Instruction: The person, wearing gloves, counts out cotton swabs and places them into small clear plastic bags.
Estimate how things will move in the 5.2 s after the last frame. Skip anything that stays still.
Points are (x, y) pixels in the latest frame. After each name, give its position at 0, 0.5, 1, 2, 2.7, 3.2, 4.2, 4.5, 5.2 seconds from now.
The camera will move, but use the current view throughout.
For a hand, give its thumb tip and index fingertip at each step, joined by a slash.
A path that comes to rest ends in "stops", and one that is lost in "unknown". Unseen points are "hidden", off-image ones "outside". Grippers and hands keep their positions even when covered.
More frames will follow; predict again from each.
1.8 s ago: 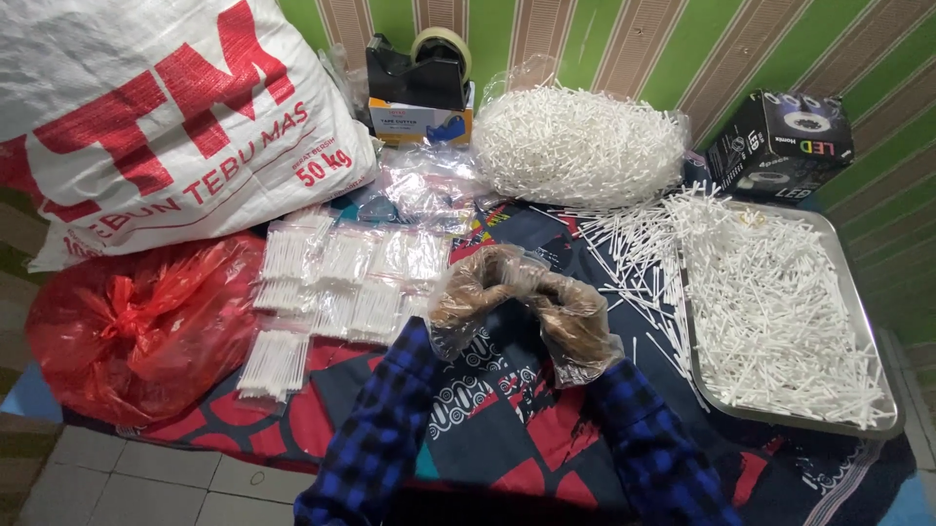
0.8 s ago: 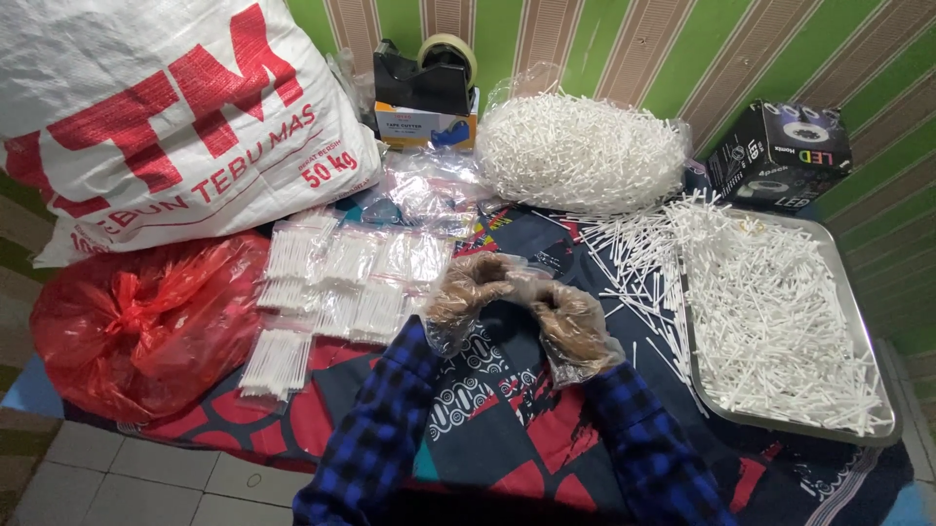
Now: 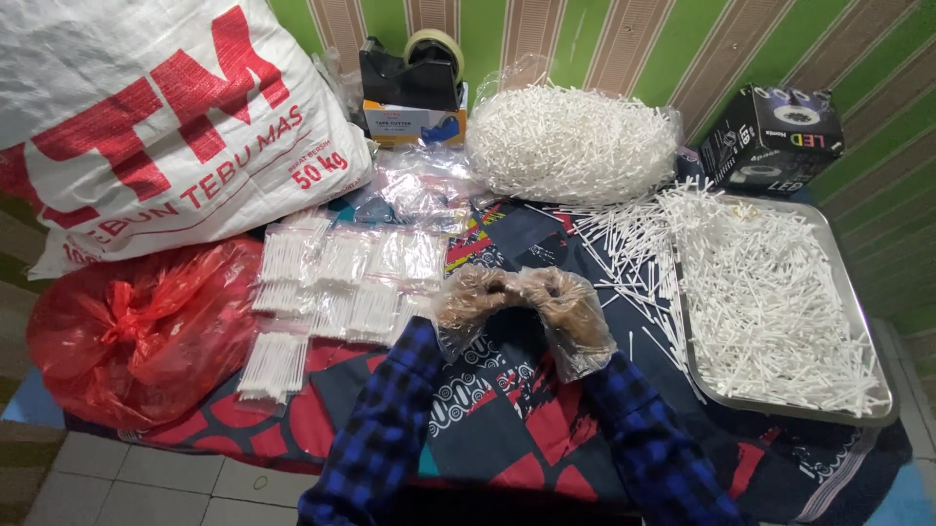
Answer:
small clear bag of cotton swabs: (515, 288) (514, 288) (518, 286) (517, 294) (519, 285) (518, 291) (519, 316) (518, 323) (506, 299)
left hand: (518, 291)/(518, 280) (517, 299)/(517, 297) (521, 292)/(524, 280) (517, 286)/(519, 279) (524, 295)/(522, 275) (518, 293)/(516, 275) (519, 284)/(518, 287) (521, 287)/(519, 292) (498, 262)/(495, 269)
right hand: (513, 287)/(513, 279) (526, 298)/(514, 284) (537, 290)/(532, 279) (520, 294)/(518, 288) (507, 313)/(511, 287) (518, 292)/(521, 288) (514, 293)/(510, 294) (514, 290)/(512, 296) (505, 302)/(504, 282)

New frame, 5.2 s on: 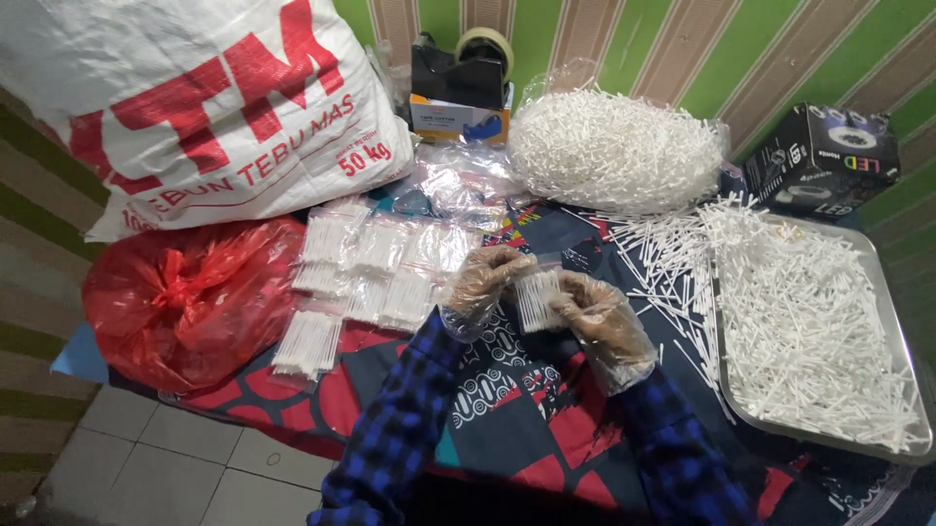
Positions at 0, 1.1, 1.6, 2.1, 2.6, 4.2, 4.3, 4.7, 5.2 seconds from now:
small clear bag of cotton swabs: (538, 297) (439, 298) (443, 311) stops
left hand: (534, 259)/(530, 266) (433, 202)/(426, 201) (431, 211)/(429, 198) (508, 200)/(505, 206) (535, 226)/(579, 209) (582, 272)/(599, 267) (586, 272)/(596, 267) (605, 272)/(608, 264) (609, 272)/(604, 263)
right hand: (539, 299)/(538, 279) (434, 261)/(449, 243) (469, 260)/(480, 237) (567, 247)/(583, 228) (639, 272)/(647, 244) (709, 293)/(701, 276) (691, 287)/(690, 273) (584, 262)/(588, 258) (590, 279)/(590, 277)

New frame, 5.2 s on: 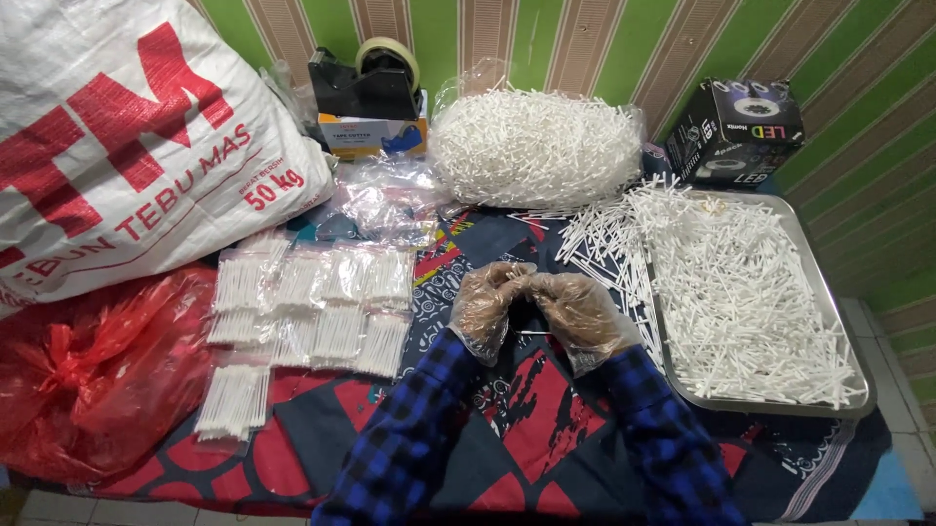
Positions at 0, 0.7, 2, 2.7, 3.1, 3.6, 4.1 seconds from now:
bunch of white cotton swabs: (524, 281) (525, 271) (512, 269) (517, 269) (525, 278) (530, 276) (509, 263)
left hand: (541, 278)/(537, 269) (533, 282)/(527, 244) (523, 279)/(507, 236) (529, 287)/(523, 244) (540, 301)/(541, 260) (541, 301)/(543, 258) (522, 273)/(510, 243)
right hand: (526, 286)/(526, 284) (528, 271)/(531, 262) (553, 280)/(558, 281) (524, 271)/(525, 260) (517, 274)/(523, 269) (528, 276)/(530, 271) (541, 273)/(541, 271)

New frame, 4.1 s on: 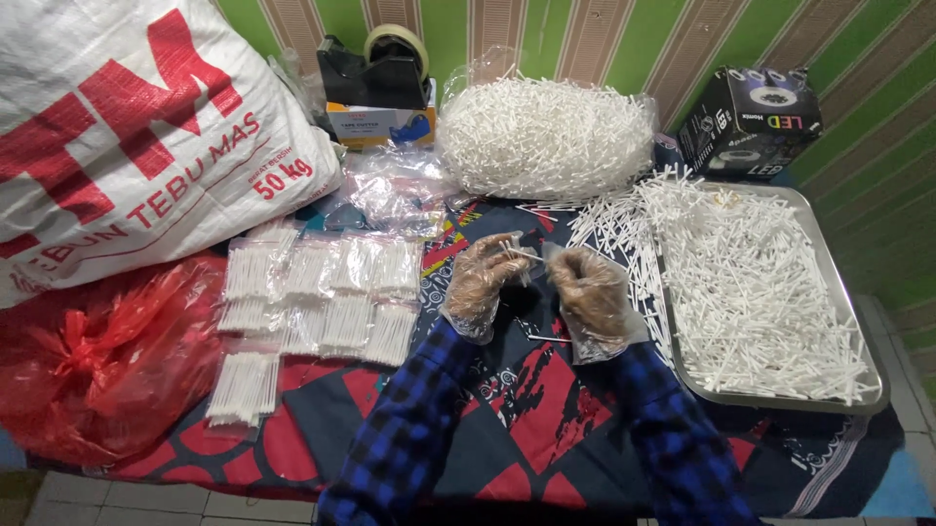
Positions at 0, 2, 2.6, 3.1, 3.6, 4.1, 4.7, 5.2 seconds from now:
bunch of white cotton swabs: (518, 254) (515, 278) (479, 362) (482, 366) (480, 373) hidden hidden hidden
left hand: (531, 264)/(519, 234) (491, 292)/(528, 275) (467, 373)/(476, 353) (481, 388)/(473, 379) (477, 374)/(475, 358) (445, 339)/(524, 315) (541, 294)/(565, 280) (552, 273)/(557, 255)
right hand: (550, 264)/(550, 262) (533, 321)/(500, 297) (469, 404)/(465, 387) (486, 398)/(486, 359) (540, 355)/(550, 322) (573, 324)/(588, 292) (611, 282)/(631, 272) (592, 286)/(595, 257)

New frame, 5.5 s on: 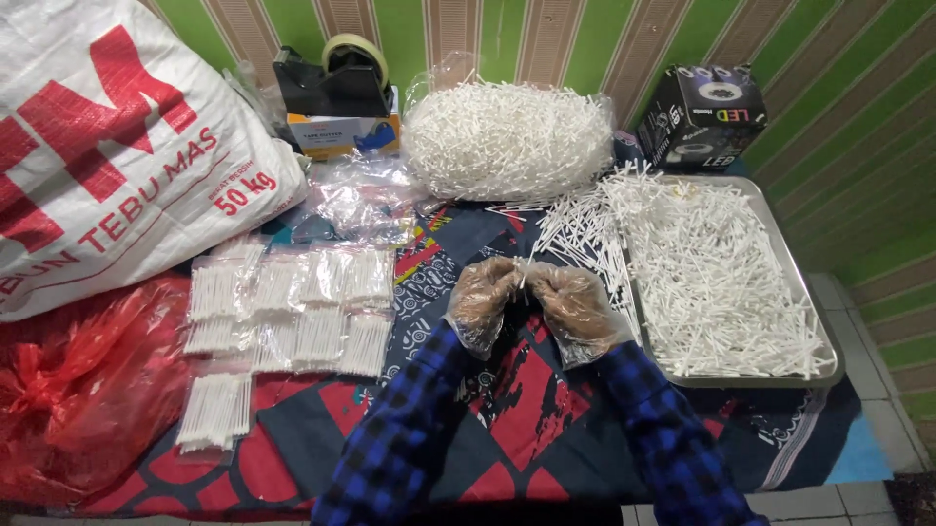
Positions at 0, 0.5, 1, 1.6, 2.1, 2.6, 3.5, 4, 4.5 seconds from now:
left hand: (533, 274)/(533, 266) (525, 266)/(516, 254) (529, 265)/(522, 250) (519, 259)/(519, 251) (526, 259)/(526, 252) (543, 272)/(540, 252) (528, 268)/(526, 256) (522, 262)/(520, 250) (533, 278)/(539, 267)
right hand: (511, 268)/(513, 274) (551, 260)/(556, 252) (560, 259)/(569, 244) (574, 245)/(574, 242) (545, 255)/(553, 247) (524, 273)/(524, 277) (544, 266)/(546, 264) (553, 264)/(555, 264) (544, 262)/(542, 261)

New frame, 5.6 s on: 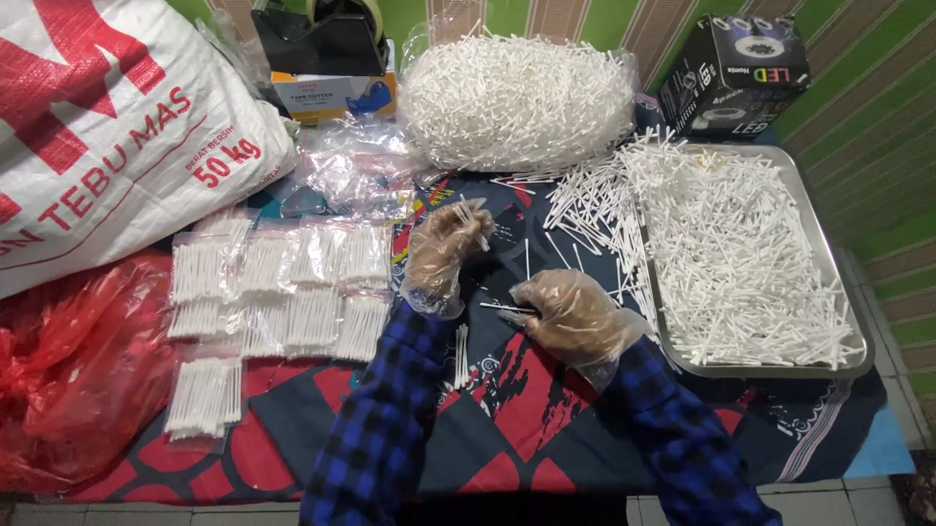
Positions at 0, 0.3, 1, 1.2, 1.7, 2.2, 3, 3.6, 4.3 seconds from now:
bunch of white cotton swabs: (474, 224) (482, 232) (530, 262) (530, 261) (529, 265) (529, 274) (473, 352) stops
left hand: (481, 222)/(472, 206) (491, 229)/(485, 218) (539, 278)/(546, 264) (531, 273)/(540, 258) (529, 274)/(539, 258) (547, 294)/(558, 246) (465, 390)/(467, 366) (443, 387)/(462, 371) (461, 399)/(467, 391)
right hand: (521, 316)/(514, 300) (525, 307)/(533, 310) (538, 249)/(542, 247) (533, 254)/(537, 248) (537, 254)/(538, 239) (522, 268)/(528, 257) (457, 339)/(457, 333) (477, 364)/(471, 328) (476, 396)/(473, 365)

